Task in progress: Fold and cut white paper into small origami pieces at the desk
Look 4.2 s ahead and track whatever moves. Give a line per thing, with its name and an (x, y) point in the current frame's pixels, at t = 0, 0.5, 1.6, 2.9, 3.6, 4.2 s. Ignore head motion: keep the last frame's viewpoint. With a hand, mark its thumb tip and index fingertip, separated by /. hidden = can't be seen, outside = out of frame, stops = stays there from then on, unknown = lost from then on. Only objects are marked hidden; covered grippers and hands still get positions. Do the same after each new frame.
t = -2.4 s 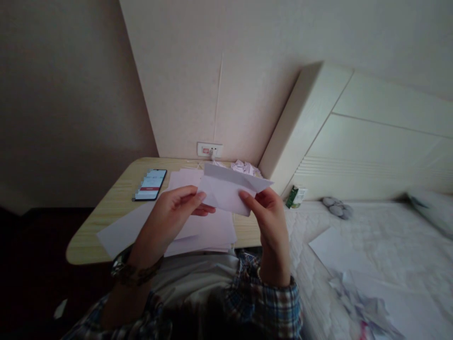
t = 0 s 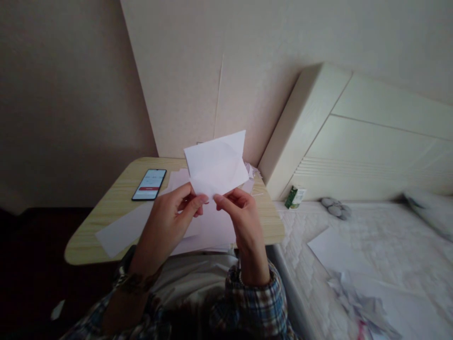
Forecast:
creased square of white paper: (217, 166) (213, 170) (228, 181) (219, 172) (246, 161) (213, 185)
left hand: (203, 197)/(200, 211) (200, 197)/(193, 214) (210, 206)/(205, 224) (204, 201)/(206, 213) (185, 196)/(183, 198) (188, 187)/(171, 186)
right hand: (212, 195)/(219, 204) (272, 185)/(273, 195) (241, 192)/(246, 203) (236, 188)/(234, 195) (253, 189)/(254, 195) (234, 204)/(237, 206)

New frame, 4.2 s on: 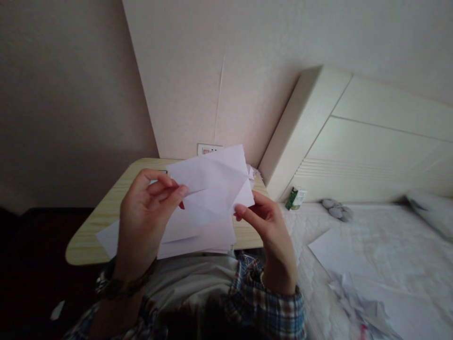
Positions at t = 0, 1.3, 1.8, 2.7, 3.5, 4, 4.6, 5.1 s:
creased square of white paper: (212, 186) (212, 210) (207, 205) (202, 202) (208, 204) (203, 205) (215, 202) (211, 201)
left hand: (188, 188)/(170, 187) (185, 186)/(188, 189) (180, 183)/(182, 182) (172, 179)/(178, 177) (170, 213)/(195, 191) (179, 187)/(182, 187) (180, 200)/(202, 201) (179, 192)/(202, 191)
right hand: (233, 205)/(236, 207) (242, 199)/(235, 188) (246, 197)/(233, 198) (237, 210)/(241, 212) (247, 219)/(243, 201) (241, 211)/(231, 202) (235, 198)/(247, 193) (235, 193)/(246, 192)

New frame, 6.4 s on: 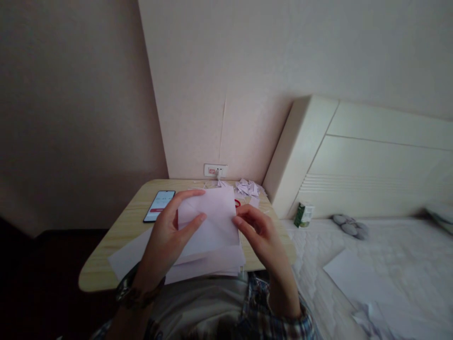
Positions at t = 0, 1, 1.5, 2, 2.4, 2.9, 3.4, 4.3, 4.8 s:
creased square of white paper: (208, 221) (199, 205) (189, 213) (200, 215) (212, 216) (208, 222) (209, 227) (202, 234) (203, 241)
left hand: (205, 212)/(202, 195) (179, 206)/(164, 205) (183, 215)/(176, 209) (196, 217)/(191, 212) (203, 216)/(203, 212) (191, 216)/(193, 229) (201, 225)/(196, 223) (186, 231)/(180, 220) (187, 238)/(180, 224)
right hand: (231, 217)/(230, 222) (221, 208)/(224, 218) (211, 212)/(213, 224) (212, 218)/(213, 218) (219, 219)/(219, 209) (240, 220)/(232, 227) (233, 222)/(228, 225) (230, 238)/(225, 228) (232, 249)/(225, 240)

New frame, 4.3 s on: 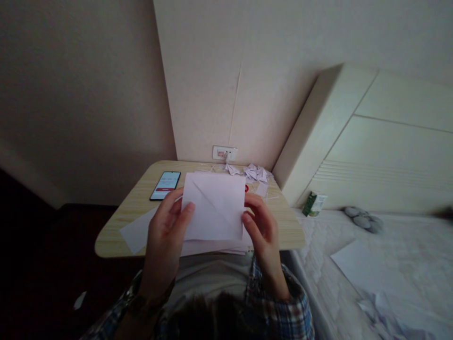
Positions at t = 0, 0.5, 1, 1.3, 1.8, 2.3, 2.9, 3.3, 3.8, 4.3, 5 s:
creased square of white paper: (213, 207) (215, 213) (216, 216) (217, 215) (220, 217) (221, 219) (213, 211) (211, 206) (211, 205) (221, 203) (219, 205)
left hand: (197, 202)/(190, 192) (199, 209)/(192, 195) (202, 212)/(187, 188) (204, 213)/(185, 182) (207, 214)/(186, 180) (203, 211)/(205, 197) (206, 214)/(197, 191) (207, 214)/(193, 187) (208, 213)/(191, 187) (215, 215)/(190, 183) (212, 210)/(203, 203)
right hand: (243, 214)/(238, 203) (245, 224)/(240, 212) (244, 228)/(231, 224) (246, 227)/(231, 225) (246, 228)/(235, 223) (248, 227)/(236, 223) (248, 214)/(251, 206) (239, 217)/(244, 213) (242, 213)/(246, 204) (242, 213)/(241, 225) (239, 214)/(242, 230)

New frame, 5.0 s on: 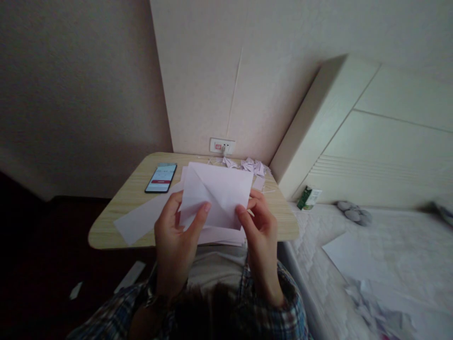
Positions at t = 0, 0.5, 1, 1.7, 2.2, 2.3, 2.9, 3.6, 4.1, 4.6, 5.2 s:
creased square of white paper: (217, 196) (227, 201) (229, 202) (224, 210) (220, 209) (218, 210) (226, 215) (224, 214) (222, 217) (222, 195) (225, 202)
left hand: (210, 202)/(200, 194) (219, 210)/(211, 198) (216, 213)/(219, 214) (207, 211)/(210, 210) (202, 201)/(192, 192) (205, 203)/(196, 199) (213, 211)/(219, 204) (219, 214)/(219, 188) (218, 207)/(221, 207) (204, 195)/(203, 184) (219, 210)/(207, 188)
right hand: (238, 206)/(240, 221) (229, 203)/(237, 191) (229, 204)/(239, 190) (238, 207)/(240, 200) (243, 205)/(240, 218) (243, 205)/(240, 218) (242, 206)/(240, 210) (227, 215)/(228, 215) (226, 219)/(222, 218) (238, 210)/(246, 191) (249, 206)/(241, 206)

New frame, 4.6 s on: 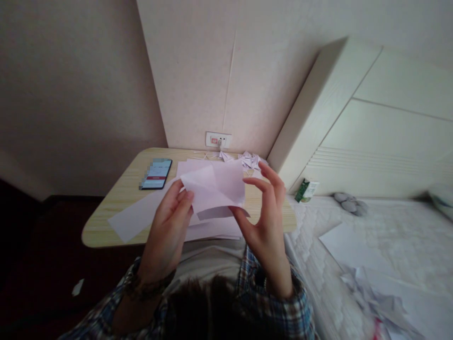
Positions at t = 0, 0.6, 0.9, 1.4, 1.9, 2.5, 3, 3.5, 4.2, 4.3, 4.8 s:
creased square of white paper: (216, 189) (220, 195) (216, 195) (214, 200) (211, 202) (207, 191) (205, 187) (201, 192) (204, 196) (203, 196) (205, 199)
left hand: (198, 189)/(197, 178) (214, 204)/(201, 182) (219, 203)/(208, 188) (216, 198)/(217, 190) (211, 193)/(213, 191) (213, 200)/(207, 187) (209, 193)/(206, 183) (207, 193)/(199, 180) (210, 194)/(202, 186) (209, 193)/(202, 187) (212, 197)/(201, 180)
right hand: (233, 203)/(241, 183) (245, 199)/(236, 199) (235, 205)/(226, 202) (228, 209)/(217, 200) (225, 206)/(213, 201) (226, 210)/(213, 200) (220, 208)/(214, 197) (226, 221)/(207, 204) (214, 207)/(222, 214) (215, 206)/(222, 216) (218, 203)/(223, 214)

